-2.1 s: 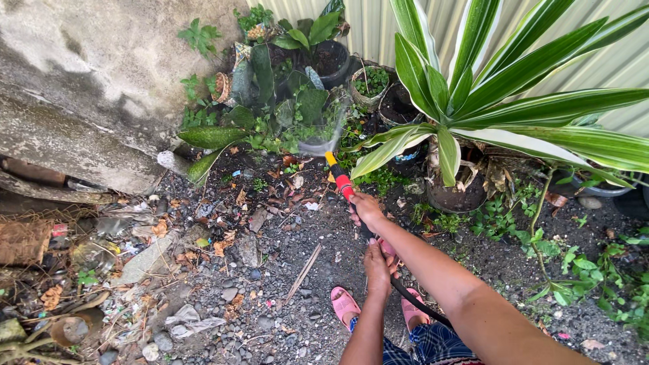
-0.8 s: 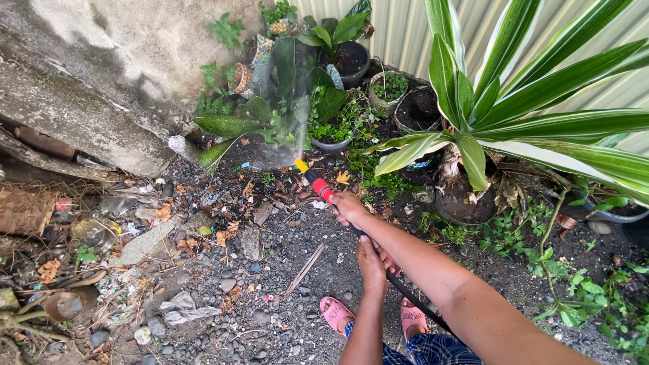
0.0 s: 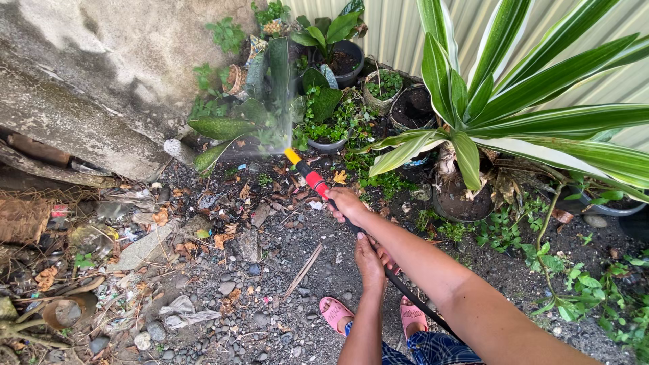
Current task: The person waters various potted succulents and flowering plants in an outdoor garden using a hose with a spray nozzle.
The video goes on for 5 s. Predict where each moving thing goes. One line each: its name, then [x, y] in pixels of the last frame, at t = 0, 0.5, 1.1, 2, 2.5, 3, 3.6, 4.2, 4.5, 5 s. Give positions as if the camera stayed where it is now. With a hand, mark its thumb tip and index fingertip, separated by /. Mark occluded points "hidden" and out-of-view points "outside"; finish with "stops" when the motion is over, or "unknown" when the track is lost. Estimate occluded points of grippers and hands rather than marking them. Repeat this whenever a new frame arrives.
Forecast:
black garden hose with red and yellow spray nozzle: [314, 180] [350, 174] [356, 187] [373, 192] [365, 192] [371, 198] [350, 186] [298, 193] [301, 198] [303, 199]
left hand: [359, 235]/[373, 243] [374, 235]/[387, 247] [378, 244]/[389, 259] [384, 251]/[393, 265] [381, 251]/[390, 267] [384, 255]/[392, 268] [372, 245]/[382, 260] [344, 239]/[357, 246] [347, 243]/[361, 250] [349, 244]/[364, 250]
right hand: [327, 193]/[328, 199] [357, 188]/[355, 193] [361, 198]/[360, 205] [377, 204]/[375, 210] [369, 205]/[367, 212] [377, 209]/[374, 216] [355, 199]/[354, 202] [318, 211]/[316, 211] [319, 216]/[317, 218] [322, 215]/[319, 217]

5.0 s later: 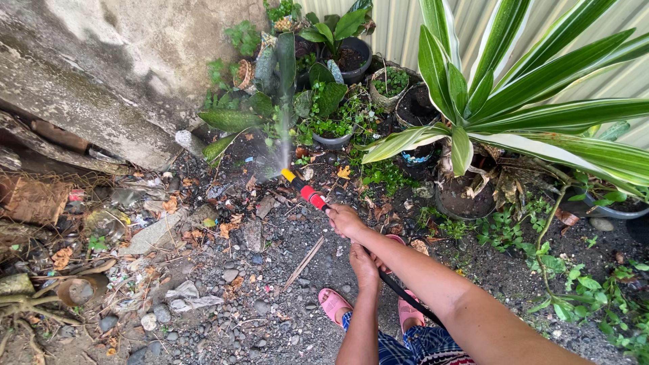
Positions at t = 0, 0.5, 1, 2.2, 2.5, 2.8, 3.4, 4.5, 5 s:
black garden hose with red and yellow spray nozzle: [308, 194] [328, 179] [321, 183] [320, 198] [330, 192] [327, 192] [323, 186] [346, 188] [321, 195]
left hand: [352, 240]/[368, 247] [359, 234]/[373, 244] [354, 235]/[369, 243] [362, 237]/[378, 241] [367, 237]/[384, 245] [369, 236]/[386, 247] [366, 238]/[381, 247] [371, 242]/[385, 254] [366, 244]/[383, 255]
right hand: [327, 210]/[324, 212] [339, 201]/[335, 198] [334, 202]/[330, 203] [336, 210]/[333, 211] [342, 209]/[339, 204] [342, 208]/[337, 206] [343, 205]/[337, 197] [354, 208]/[350, 205] [341, 212]/[336, 209]

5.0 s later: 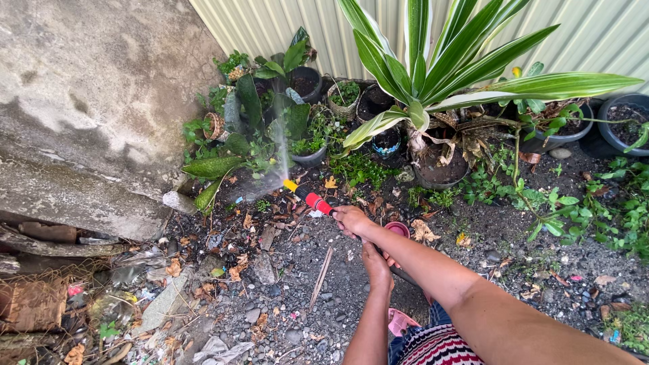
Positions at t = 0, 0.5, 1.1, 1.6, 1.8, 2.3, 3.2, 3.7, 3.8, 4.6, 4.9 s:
black garden hose with red and yellow spray nozzle: [313, 201] [317, 208] [312, 204] [321, 192] [314, 196] [345, 195] [386, 190] [392, 174] [401, 175] [444, 119] [449, 115]
left hand: [364, 239]/[382, 246] [364, 242]/[382, 245] [364, 240]/[381, 246] [362, 238]/[380, 245] [361, 239]/[379, 245] [374, 240]/[386, 249] [401, 246]/[410, 262] [416, 243]/[426, 258] [418, 241]/[427, 258] [491, 197]/[502, 210] [506, 185]/[518, 194]
right hand: [335, 214]/[331, 213] [334, 220]/[333, 221] [333, 217]/[330, 219] [337, 211]/[333, 210] [335, 211]/[329, 208] [353, 211]/[349, 212] [389, 206]/[385, 209] [402, 197]/[396, 195] [407, 196]/[401, 195] [446, 136]/[449, 138] [453, 127]/[457, 133]

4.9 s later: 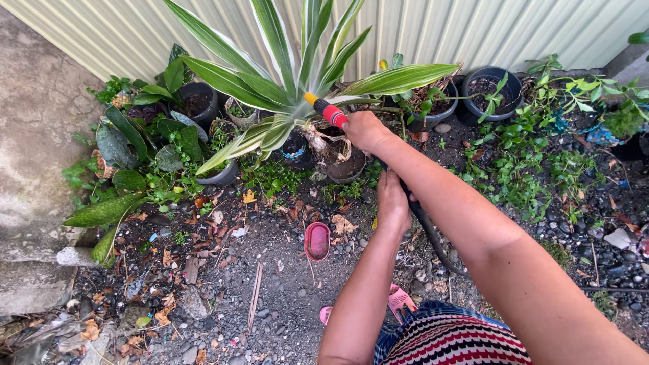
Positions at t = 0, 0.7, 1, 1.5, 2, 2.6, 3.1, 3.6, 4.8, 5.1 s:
black garden hose with red and yellow spray nozzle: [332, 115] [340, 109] [339, 110] [343, 113] [356, 147] [373, 170] [337, 185] [333, 186] [355, 188] [351, 185]
left hand: [392, 163]/[404, 169] [393, 162]/[407, 170] [393, 165]/[405, 172] [395, 169]/[409, 176] [407, 194]/[418, 204] [402, 220]/[407, 234] [366, 238]/[374, 249] [359, 244]/[367, 255] [368, 247]/[377, 259] [374, 245]/[382, 260]
right hand: [343, 124]/[350, 127] [350, 121]/[357, 124] [352, 121]/[357, 124] [355, 127]/[360, 128] [367, 159]/[372, 159] [381, 181]/[382, 184] [347, 198]/[345, 196] [341, 201]/[338, 200] [358, 203]/[356, 206] [360, 202]/[357, 204]

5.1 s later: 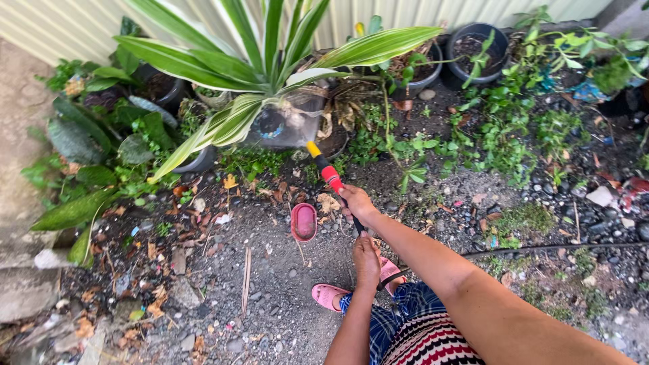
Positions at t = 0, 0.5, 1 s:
black garden hose with red and yellow spray nozzle: [330, 174] [359, 161] [373, 172]
left hand: [362, 232]/[372, 245] [375, 222]/[382, 238] [372, 224]/[376, 241]
right hand: [341, 191]/[338, 192] [364, 177]/[361, 178] [372, 185]/[372, 189]

